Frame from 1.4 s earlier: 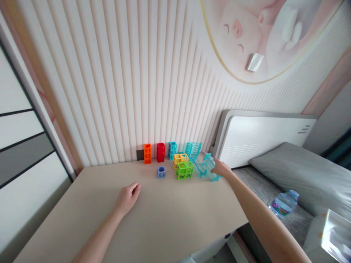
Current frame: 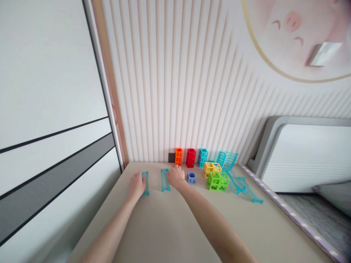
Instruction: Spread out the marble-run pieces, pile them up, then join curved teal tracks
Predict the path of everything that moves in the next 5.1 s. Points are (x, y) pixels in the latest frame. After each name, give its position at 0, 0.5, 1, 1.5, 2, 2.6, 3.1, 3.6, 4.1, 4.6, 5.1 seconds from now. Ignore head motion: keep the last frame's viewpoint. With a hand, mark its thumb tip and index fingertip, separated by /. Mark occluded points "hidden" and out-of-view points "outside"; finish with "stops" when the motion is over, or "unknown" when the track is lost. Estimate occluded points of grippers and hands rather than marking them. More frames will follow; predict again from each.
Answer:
straight teal track: (165, 180) (166, 180) (163, 198) stops
orange cube block: (178, 163) (170, 173) (158, 186) (126, 179) (138, 180) stops
orange cube block: (179, 157) (177, 157) (166, 180) (158, 189) (161, 186) (154, 185) (146, 183) (122, 198) (123, 199) stops
orange cube block: (179, 151) (178, 152) (174, 175) (165, 185) (170, 182) (174, 179) (170, 180) (166, 168) stops
red cube block: (190, 164) (190, 164) (190, 164) (190, 164) (190, 164) (190, 164) (190, 164) (190, 164) (188, 163) (153, 185) (142, 209)
red cube block: (191, 158) (191, 158) (191, 158) (191, 158) (191, 158) (191, 158) (191, 158) (191, 158) (189, 158) (158, 175) (150, 181)
red cube block: (191, 152) (191, 152) (191, 152) (191, 152) (191, 152) (191, 152) (191, 152) (191, 152) (190, 152) (163, 165) (156, 172)
left hand: (144, 177)/(144, 172) (165, 179)/(165, 169) (160, 187)/(160, 176) (131, 175)/(127, 172) (136, 177)/(134, 170) (152, 182)/(153, 175) (143, 180)/(143, 173) (127, 193)/(125, 187) (129, 196)/(124, 188) (157, 185)/(150, 170) (141, 206)/(143, 191)
right hand: (168, 170)/(170, 168) (177, 158)/(178, 154) (168, 179)/(173, 177) (162, 194)/(162, 191) (165, 187)/(168, 184) (171, 180)/(173, 181) (168, 182)/(171, 178) (165, 173)/(168, 166) (189, 156)/(192, 153) (164, 165)/(166, 163) (154, 177)/(156, 173)

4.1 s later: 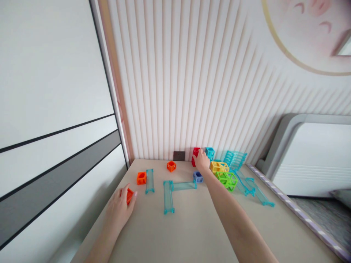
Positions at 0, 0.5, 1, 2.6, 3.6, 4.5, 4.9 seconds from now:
blue cube block: (197, 177) (197, 177) (197, 177) (193, 173) (175, 168) stops
red cube block: (194, 162) (159, 183) (147, 206) (140, 205) stops
red cube block: (195, 156) (163, 173) (155, 179) (141, 166) stops
red cube block: (196, 150) (169, 163) (161, 171) stops
green cube block: (220, 176) (220, 176) (220, 176) (220, 176) (220, 176) (189, 187) (153, 169)
green cube block: (224, 183) (224, 183) (224, 183) (224, 183) (224, 183) (193, 207) (148, 183)
green cube block: (231, 177) (231, 177) (231, 177) (231, 177) (231, 177) (215, 182) (191, 179)
green cube block: (232, 183) (232, 183) (232, 183) (232, 183) hidden (213, 197) (197, 191)
left hand: (135, 192)/(130, 185) (163, 183)/(156, 168) (147, 203)/(148, 188) (140, 162)/(138, 161) (197, 197)/(200, 186) (190, 191)/(188, 183) (152, 172)/(151, 166)
right hand: (195, 154)/(198, 152) (169, 163)/(171, 161) (159, 175)/(161, 171) (191, 175)/(191, 170) (213, 185)/(215, 176) (216, 179)/(213, 182) (193, 174)/(192, 183)

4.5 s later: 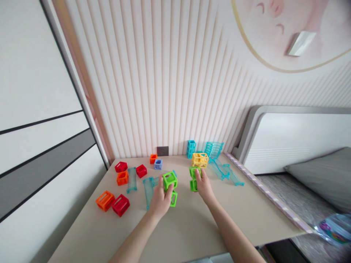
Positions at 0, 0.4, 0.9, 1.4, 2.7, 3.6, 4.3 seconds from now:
green cube block: (170, 180) (133, 167) (125, 170) (125, 166) stops
green cube block: (172, 199) (128, 183) (117, 184) (112, 189) (97, 219) (107, 210) (107, 210)
green cube block: (195, 172) (174, 173) (146, 170) (150, 170) stops
green cube block: (194, 186) (178, 183) (152, 180) (141, 193) (140, 197) stops
curved teal track: (222, 171) (222, 171) (222, 171) (222, 171) hidden (149, 169) (149, 180)
left hand: (171, 183)/(170, 176) (133, 171)/(132, 164) (125, 172)/(123, 165) (114, 173)/(114, 172) (103, 222)/(98, 208) (118, 175)/(120, 167) (117, 171)/(110, 164)
right hand: (196, 169)/(194, 172) (175, 167)/(174, 176) (149, 170)/(149, 176) (136, 178)/(137, 188) (218, 175)/(218, 163) (149, 179)/(148, 174) (215, 139)/(214, 134)

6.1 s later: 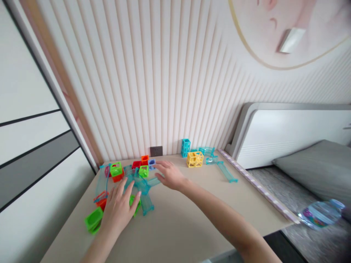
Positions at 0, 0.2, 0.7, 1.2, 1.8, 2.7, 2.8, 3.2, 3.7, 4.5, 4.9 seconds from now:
purple snake puzzle: (256, 183) (256, 183) (280, 194) (206, 237) (177, 212) (186, 220) (183, 220) (193, 205) (189, 240) (160, 214) (162, 213)
left hand: (139, 193)/(133, 182) (138, 194)/(132, 183) (161, 201)/(168, 188) (175, 215)/(178, 217) (159, 207)/(157, 200) (168, 214)/(168, 248) (167, 212)/(169, 242) (179, 234)/(176, 221) (164, 227)/(164, 226) (160, 213)/(157, 201) (154, 216)/(165, 196)
right hand: (158, 176)/(154, 167) (212, 164)/(209, 160) (266, 181)/(265, 184) (225, 246)/(217, 239) (204, 212)/(189, 215) (208, 223)/(206, 188) (200, 220)/(193, 200) (214, 190)/(219, 195) (179, 191)/(179, 190) (175, 228)/(176, 217) (167, 175)/(163, 180)

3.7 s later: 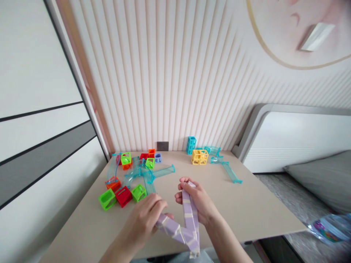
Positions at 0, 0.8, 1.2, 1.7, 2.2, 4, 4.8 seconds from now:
purple snake puzzle: (188, 223) (164, 199) (165, 198) (149, 150) (147, 149) (144, 152) (144, 152)
yellow cube block: (196, 153) (196, 153) (196, 153) (196, 153) (196, 153) (99, 162) (99, 187)
yellow cube block: (196, 159) (196, 159) (196, 159) (196, 159) (196, 159) (95, 176) (94, 205)
yellow cube block: (204, 153) (204, 153) (204, 153) (204, 153) hidden (166, 158) (159, 162)
yellow cube block: (204, 159) (204, 159) (204, 159) (204, 159) hidden hidden (166, 154)
left hand: (166, 209)/(166, 208) (164, 197)/(161, 188) (158, 200)/(169, 183) (136, 157)/(151, 146) (148, 153)/(150, 147) (96, 165)/(94, 155) (98, 190)/(99, 183)
right hand: (182, 180)/(182, 180) (176, 212)/(178, 202) (172, 165)/(167, 170) (170, 159)/(168, 159) (198, 156)/(200, 148) (166, 154)/(171, 157) (165, 157)/(163, 153)

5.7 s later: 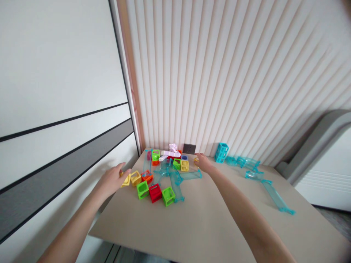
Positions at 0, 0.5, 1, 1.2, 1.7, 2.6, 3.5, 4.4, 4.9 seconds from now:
yellow cube block: (125, 179) (139, 153) (145, 150) (145, 153) (148, 155) stops
teal cube block: (219, 159) (219, 159) (219, 159) (220, 158) (215, 165) (163, 169) (167, 170) stops
teal cube block: (221, 153) (221, 153) (221, 153) (222, 153) (219, 158) (212, 185) (186, 201) (129, 194) (131, 190)
teal cube block: (223, 146) (223, 146) (223, 146) (223, 147) (224, 152) (208, 175) (199, 204) (190, 183) (190, 183)
left hand: (129, 169)/(126, 164) (140, 147)/(138, 154) (146, 147)/(144, 148) (147, 152)/(147, 150) (148, 147)/(146, 142) (166, 171)/(165, 164) (188, 207)/(185, 191) (133, 201)/(124, 187) (149, 208)/(148, 197)
right hand: (195, 161)/(194, 155) (198, 160)/(196, 156) (228, 158)/(229, 152) (222, 154)/(230, 149) (220, 160)/(221, 158) (213, 180)/(213, 167) (192, 210)/(190, 185) (219, 177)/(217, 170) (269, 195)/(266, 192)

